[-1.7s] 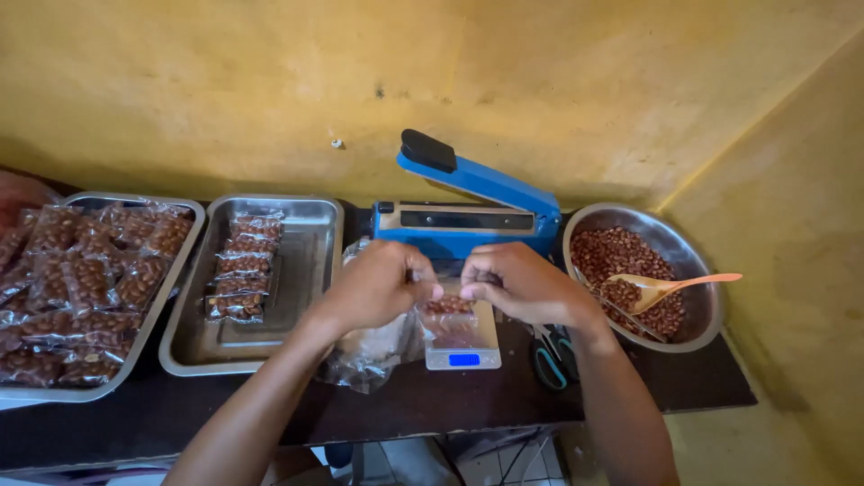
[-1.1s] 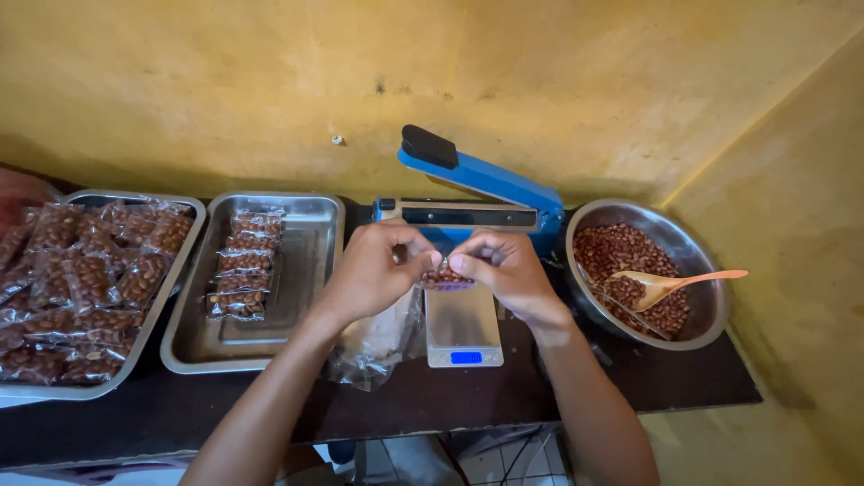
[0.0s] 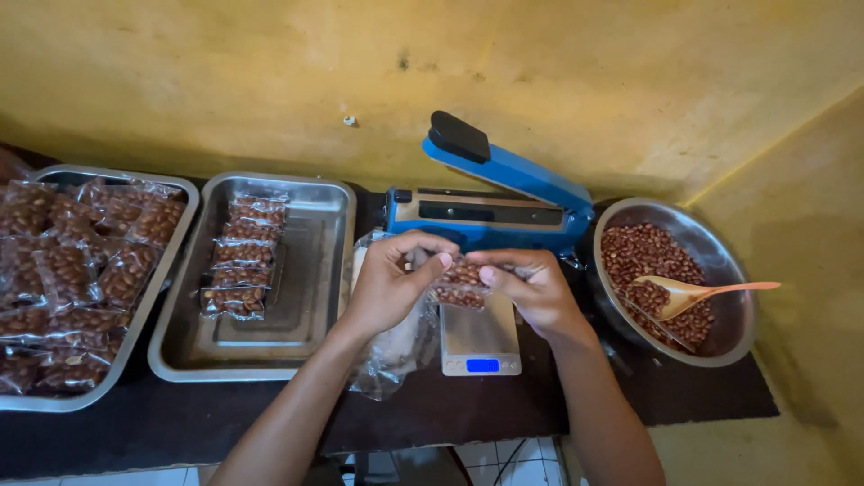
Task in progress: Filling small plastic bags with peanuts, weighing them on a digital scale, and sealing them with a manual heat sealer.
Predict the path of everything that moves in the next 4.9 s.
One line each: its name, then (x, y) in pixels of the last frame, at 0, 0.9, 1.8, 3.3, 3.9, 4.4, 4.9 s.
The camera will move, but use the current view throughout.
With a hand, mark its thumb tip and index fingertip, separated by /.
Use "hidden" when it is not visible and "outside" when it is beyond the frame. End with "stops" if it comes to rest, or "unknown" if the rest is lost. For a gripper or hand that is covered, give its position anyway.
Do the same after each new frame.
small clear bag of peanuts: (462, 283) (462, 281) (459, 262) (462, 267) (461, 271) (457, 270) (459, 254)
left hand: (448, 256)/(458, 244) (455, 262)/(447, 253) (438, 245)/(436, 231) (443, 253)/(447, 249) (452, 256)/(455, 253) (447, 248)/(448, 240) (441, 252)/(437, 225)
right hand: (479, 271)/(470, 252) (485, 260)/(480, 246) (489, 252)/(489, 238) (480, 256)/(482, 250) (476, 258)/(477, 251) (478, 254)/(476, 240) (469, 258)/(484, 223)

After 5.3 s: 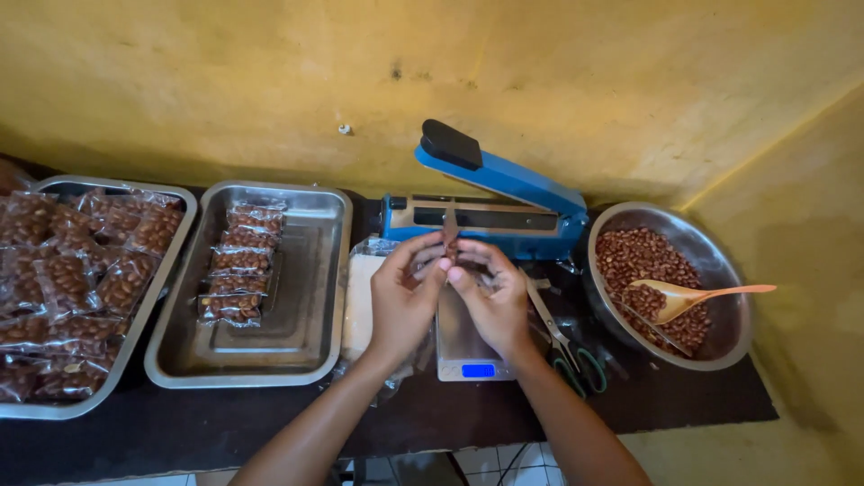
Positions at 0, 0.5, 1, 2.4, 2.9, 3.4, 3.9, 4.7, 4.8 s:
left hand: (447, 263)/(440, 234) (439, 259)/(423, 239) (435, 249)/(439, 241) (446, 241)/(444, 222) (451, 242)/(446, 220) (453, 244)/(445, 218) (389, 204)/(371, 198) (425, 162)/(427, 175) (425, 165)/(428, 177)
right hand: (449, 265)/(460, 241) (474, 247)/(472, 237) (476, 233)/(482, 227) (490, 193)/(484, 174) (492, 193)/(483, 174) (488, 197)/(484, 177) (484, 198)/(480, 183) (531, 204)/(519, 168) (554, 204)/(537, 169)

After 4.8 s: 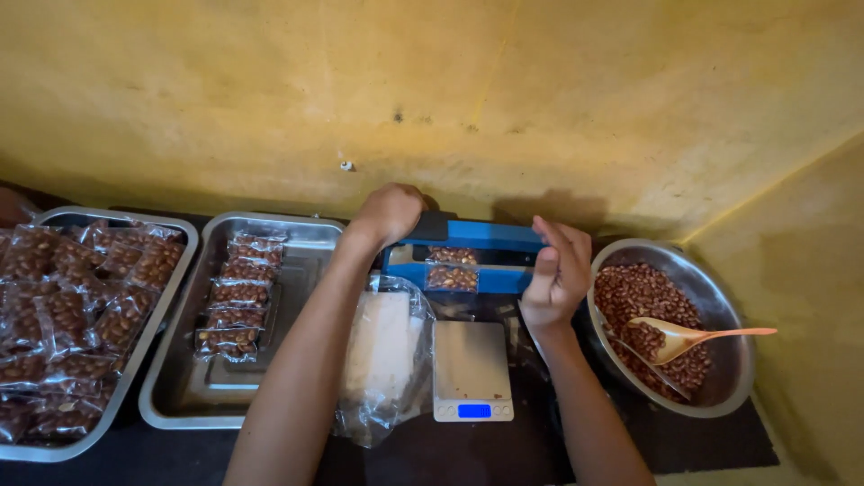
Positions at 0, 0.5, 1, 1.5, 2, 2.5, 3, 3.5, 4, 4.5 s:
small clear bag of peanuts: (452, 267) (452, 267) (452, 267) (452, 267) (453, 270) (451, 268) (453, 268) (454, 271) (455, 275) (460, 302)
left hand: (425, 203)/(429, 212) (421, 202)/(437, 215) (421, 204)/(437, 214) (418, 204)/(438, 213) (418, 204)/(441, 215) (415, 202)/(432, 214) (413, 181)/(412, 186) (377, 189)/(379, 197) (435, 285)/(426, 250) (448, 288)/(452, 277)
right hand: (552, 253)/(536, 216) (453, 291)/(459, 268) (521, 265)/(496, 240) (489, 256)/(479, 277) (479, 271)/(466, 276) (477, 265)/(468, 264) (476, 265)/(466, 265) (477, 268)/(467, 272) (469, 279)/(459, 280) (489, 283)/(481, 268)

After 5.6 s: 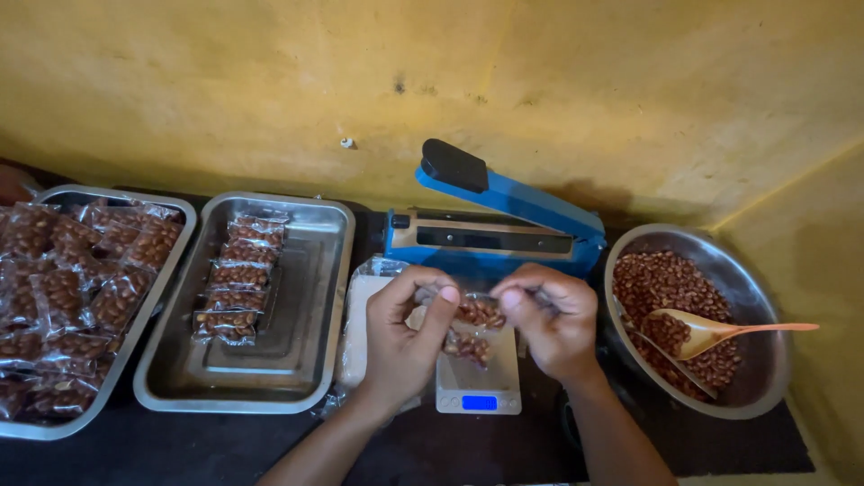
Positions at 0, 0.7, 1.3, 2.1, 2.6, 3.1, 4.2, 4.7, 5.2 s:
small clear bag of peanuts: (471, 328) (471, 299) (463, 295) (454, 289) (451, 297) (495, 340) (476, 361) (469, 358) (464, 343)
scissors with black and teal handles: hidden hidden hidden hidden hidden (563, 381) (582, 376) (581, 362) (588, 368)
left hand: (451, 289)/(457, 294) (441, 275)/(442, 259) (460, 289)/(450, 251) (454, 287)/(460, 244) (466, 293)/(452, 245) (495, 322)/(516, 316) (482, 338)/(513, 333) (474, 332)/(506, 285) (474, 325)/(500, 280)
right hand: (506, 291)/(493, 295) (506, 268)/(498, 274) (491, 275)/(491, 253) (486, 275)/(487, 275) (483, 276)/(486, 273) (556, 322)/(529, 305) (539, 366)/(524, 339) (541, 350)/(521, 330) (551, 367)/(515, 349)

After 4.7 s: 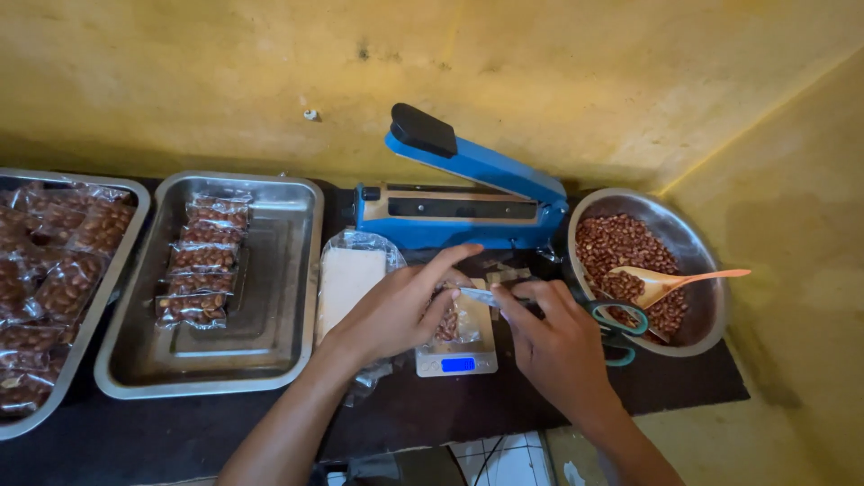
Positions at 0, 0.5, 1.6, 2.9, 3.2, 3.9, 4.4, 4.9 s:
small clear bag of peanuts: (450, 319) (444, 305) (464, 303) (461, 286) (468, 299) (453, 269) (454, 277) (452, 282)
scissors with black and teal handles: (553, 313) (560, 319) (554, 324) (557, 333) (559, 334) (536, 338) (518, 344) (517, 347)
left hand: (453, 294)/(481, 246) (452, 287)/(475, 241) (452, 274)/(445, 229) (466, 276)/(468, 265) (479, 295)/(462, 272) (454, 261)/(436, 250) (465, 277)/(434, 237) (468, 286)/(437, 240)
right hand: (516, 307)/(497, 288) (526, 322)/(492, 307) (518, 303)/(517, 305) (558, 362)/(556, 350) (580, 356)/(577, 345) (549, 370)/(538, 343) (543, 389)/(500, 359) (533, 387)/(502, 358)

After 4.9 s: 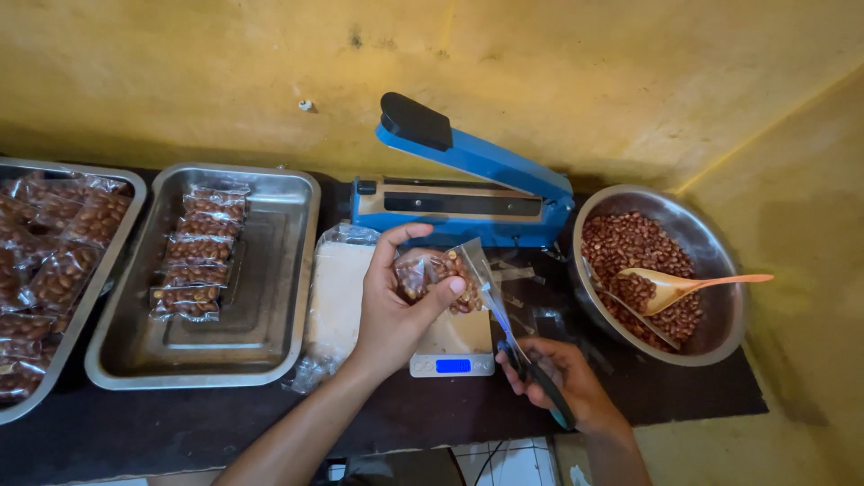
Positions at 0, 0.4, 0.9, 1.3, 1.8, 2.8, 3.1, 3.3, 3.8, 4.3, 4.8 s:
small clear bag of peanuts: (444, 278) (443, 278) (445, 278) (446, 279) (444, 277) (446, 281) (450, 272) (450, 273) (493, 300) (413, 228) (418, 228)
scissors with black and teal handles: (514, 347) (514, 346) (513, 345) (512, 345) (511, 345) (526, 338) (526, 333) (524, 327) (572, 272) (484, 352) (480, 349)
left hand: (460, 282)/(431, 234) (461, 284)/(431, 236) (462, 283)/(432, 237) (463, 283)/(436, 237) (462, 283)/(435, 238) (462, 282)/(454, 263) (449, 270)/(429, 257) (447, 269)/(426, 259) (486, 323)/(485, 287) (399, 246)/(385, 242) (403, 252)/(393, 231)
right hand: (528, 390)/(499, 358) (524, 391)/(503, 350) (522, 387)/(506, 353) (520, 389)/(503, 363) (512, 384)/(504, 368) (520, 371)/(512, 357) (520, 372)/(518, 350) (516, 361)/(507, 345) (511, 304)/(528, 285) (489, 409)/(482, 388) (485, 400)/(476, 379)

